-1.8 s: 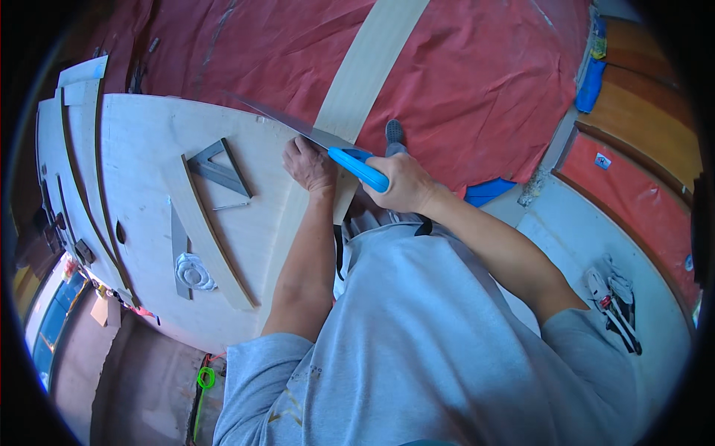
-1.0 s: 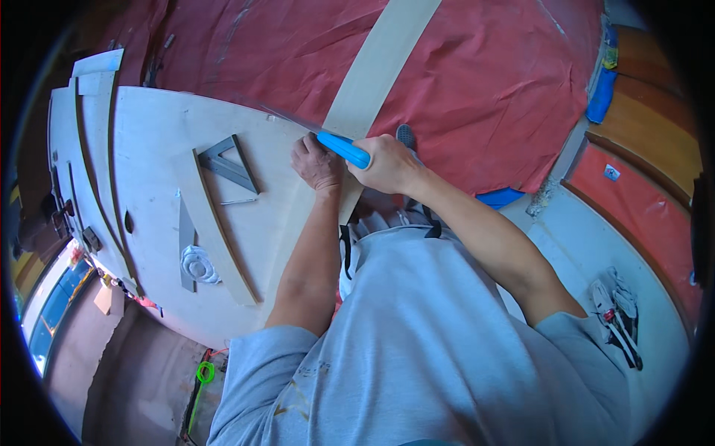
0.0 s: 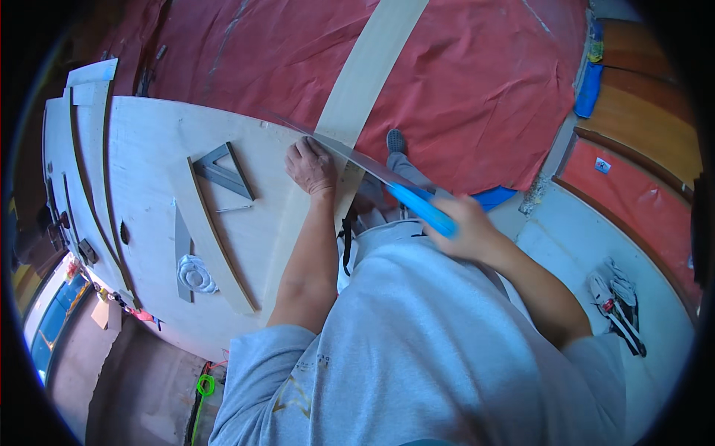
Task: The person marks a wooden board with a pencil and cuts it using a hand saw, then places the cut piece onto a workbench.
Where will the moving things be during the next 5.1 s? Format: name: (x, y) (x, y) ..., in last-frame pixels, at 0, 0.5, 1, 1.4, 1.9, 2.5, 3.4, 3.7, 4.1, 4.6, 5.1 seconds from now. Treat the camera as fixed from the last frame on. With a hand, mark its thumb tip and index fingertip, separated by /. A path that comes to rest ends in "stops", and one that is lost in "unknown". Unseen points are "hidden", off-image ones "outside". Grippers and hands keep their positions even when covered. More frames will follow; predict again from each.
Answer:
hand saw with blue handle: (382, 175) (346, 139) (447, 209) (366, 159) (345, 143) (450, 210) (351, 144) (332, 148) (447, 203) (319, 131) (314, 135)
long wooden board: (336, 134) (349, 125) (340, 134) (337, 131) (342, 129) (342, 132) (346, 124) (334, 131) (342, 132) (346, 121) (318, 180)
left hand: (317, 140)/(311, 141) (323, 136)/(319, 135) (315, 137)/(311, 138) (314, 137)/(309, 138) (318, 138)/(313, 137) (316, 137)/(312, 138) (317, 136)/(313, 134) (310, 140)/(300, 139) (322, 139)/(319, 135) (310, 135)/(308, 137) (364, 79)/(349, 73)
right hand: (429, 226)/(431, 218) (384, 175)/(390, 176) (483, 254)/(491, 255) (408, 205)/(418, 203) (387, 181)/(394, 180) (489, 261)/(496, 259) (388, 186)/(394, 180) (362, 184)/(365, 181) (480, 257)/(486, 253) (346, 155)/(353, 155) (339, 167)/(343, 160)

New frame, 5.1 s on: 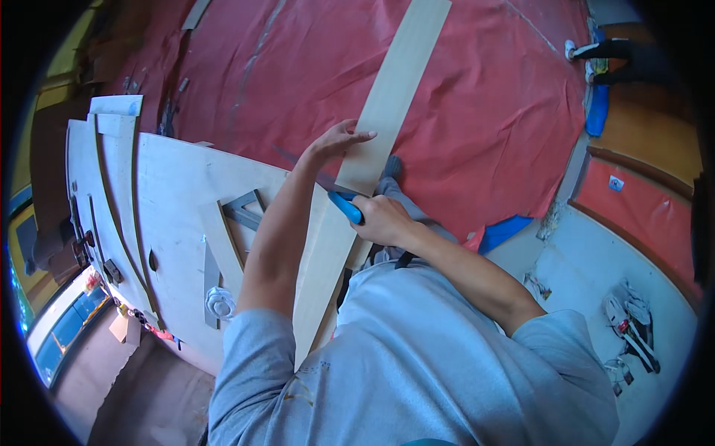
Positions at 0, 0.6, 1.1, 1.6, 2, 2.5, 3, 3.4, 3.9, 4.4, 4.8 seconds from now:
hand saw with blue handle: (330, 190) (350, 191) (341, 191) (333, 188) (358, 193) (352, 195) (339, 191) (340, 193) (365, 209) (371, 201) (428, 249)
long wooden board: (335, 229) (348, 239) (347, 223) (325, 214) (307, 166) (301, 159) (331, 213) (343, 221) (349, 220) stops
left hand: (374, 132)/(360, 124) (404, 140)/(401, 132) (387, 136)/(375, 128) (363, 146)/(349, 131) (356, 151)/(343, 138) (351, 147)/(338, 133) (392, 135)/(383, 128) (395, 140)/(387, 129) (395, 143)/(389, 131) (397, 140)/(388, 131) (393, 140)/(383, 130)
right hand: (354, 220)/(358, 212) (375, 225)/(375, 211) (360, 209)/(365, 203) (346, 201)/(346, 196) (331, 204)/(324, 203) (325, 202)/(320, 200) (359, 208)/(352, 194) (358, 211)/(349, 198) (395, 257)/(386, 227) (399, 243)/(388, 216) (464, 311)/(456, 272)

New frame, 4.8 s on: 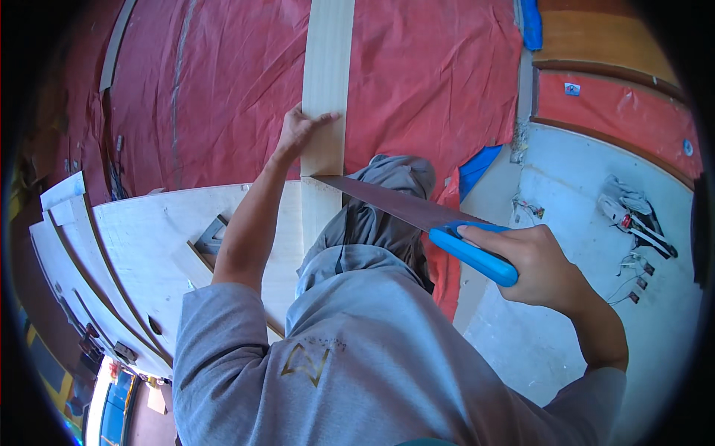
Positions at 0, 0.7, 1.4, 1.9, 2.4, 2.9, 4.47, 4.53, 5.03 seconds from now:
hand saw with blue handle: (413, 212) (379, 192) (359, 187) (443, 128) (496, 161) (454, 209) (297, 312) (293, 307) (263, 288)
long wooden board: (321, 206) (302, 215) (277, 216) (323, 298) stops
sawn-off wooden piece: hidden hidden hidden (265, 60) (223, 224) (238, 274) (238, 314) (241, 321) (237, 377)
short wooden strip: (194, 268) (194, 268) (194, 268) (194, 268) (194, 268) (194, 268) (240, 297) (243, 303) (235, 365)
left hand: (337, 115)/(324, 109) (335, 117)/(324, 113) (329, 113)/(316, 109) (278, 99)/(273, 106) (271, 238)/(263, 233) (281, 265)/(280, 258) (275, 308)/(244, 314) (273, 312)/(242, 318) (258, 361)/(253, 376)
right hand: (474, 261)/(451, 225) (410, 232)/(389, 205) (385, 223)/(375, 207) (436, 150)/(430, 127) (491, 115)/(484, 131) (446, 146)/(436, 159) (367, 273)/(362, 266) (368, 271)/(364, 264) (357, 261)/(353, 244)

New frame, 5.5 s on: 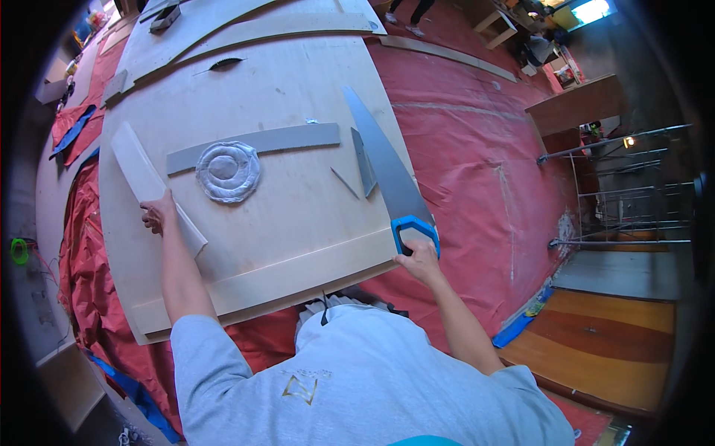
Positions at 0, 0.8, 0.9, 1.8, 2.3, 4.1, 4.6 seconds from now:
hand saw with blue handle: (389, 173) (392, 146) (390, 144) (366, 149) stops
long wooden board: (274, 281) (289, 277) (288, 275) (279, 266) (274, 258) stops
left hand: (169, 190)/(144, 205) (291, 295)/(281, 259) (291, 295)/(281, 259) (288, 269)/(274, 248) (295, 255)/(286, 243) unknown
right hand: (396, 258)/(405, 251) (396, 206)/(403, 197) (393, 207)/(399, 197) (377, 259)/(369, 241) (406, 226)/(407, 221) unknown

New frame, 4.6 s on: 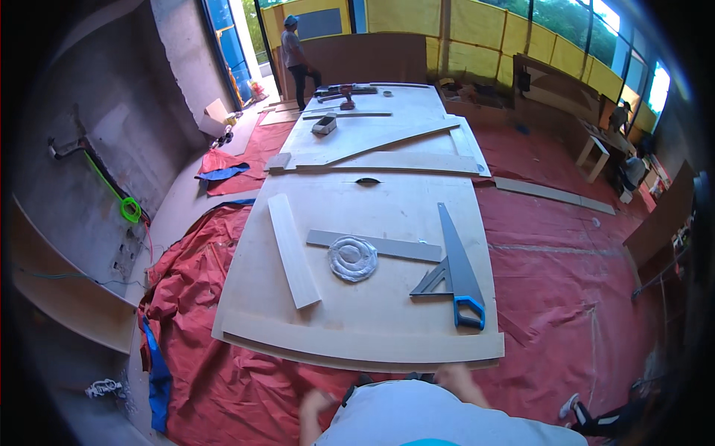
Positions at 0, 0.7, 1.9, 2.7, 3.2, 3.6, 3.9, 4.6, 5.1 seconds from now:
long wooden board: (363, 345) (363, 345) (363, 345) (362, 354) (357, 350) (340, 335) (298, 338) stops
left hand: (324, 397)/(319, 395) (322, 365)/(320, 364) (343, 403)/(342, 404) (308, 353)/(309, 371) (315, 351)/(315, 366) (297, 407)/(304, 411) (245, 422)/(251, 425) (129, 287)/(122, 283) (129, 298)/(125, 297)
right hand: (444, 364)/(445, 365) (396, 343)/(404, 347) (408, 333)/(410, 336) (426, 333)/(430, 322) (431, 329)/(434, 318) (401, 329)/(406, 320) (302, 332)/(302, 324) (284, 324)/(289, 313) (292, 331)/(299, 320)

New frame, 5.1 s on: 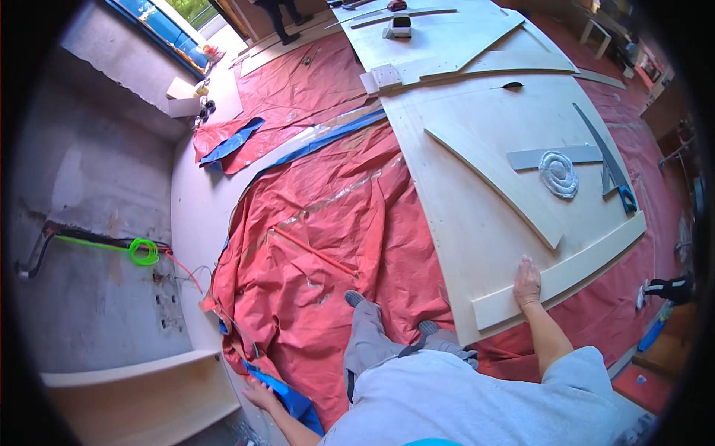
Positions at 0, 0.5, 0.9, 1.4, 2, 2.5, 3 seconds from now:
left hand: (251, 378)/(241, 379) (271, 205)/(272, 204) (263, 235)/(263, 242) (256, 185)/(257, 191) (252, 68)/(253, 71) (265, 70)/(265, 73) (288, 29)/(287, 34)
right hand: (520, 276)/(522, 261) (419, 245)/(417, 241) (366, 181)/(364, 181) (336, 87)/(335, 88) (316, 70)/(317, 72) (308, 17)/(306, 18) (311, 19)/(313, 21)

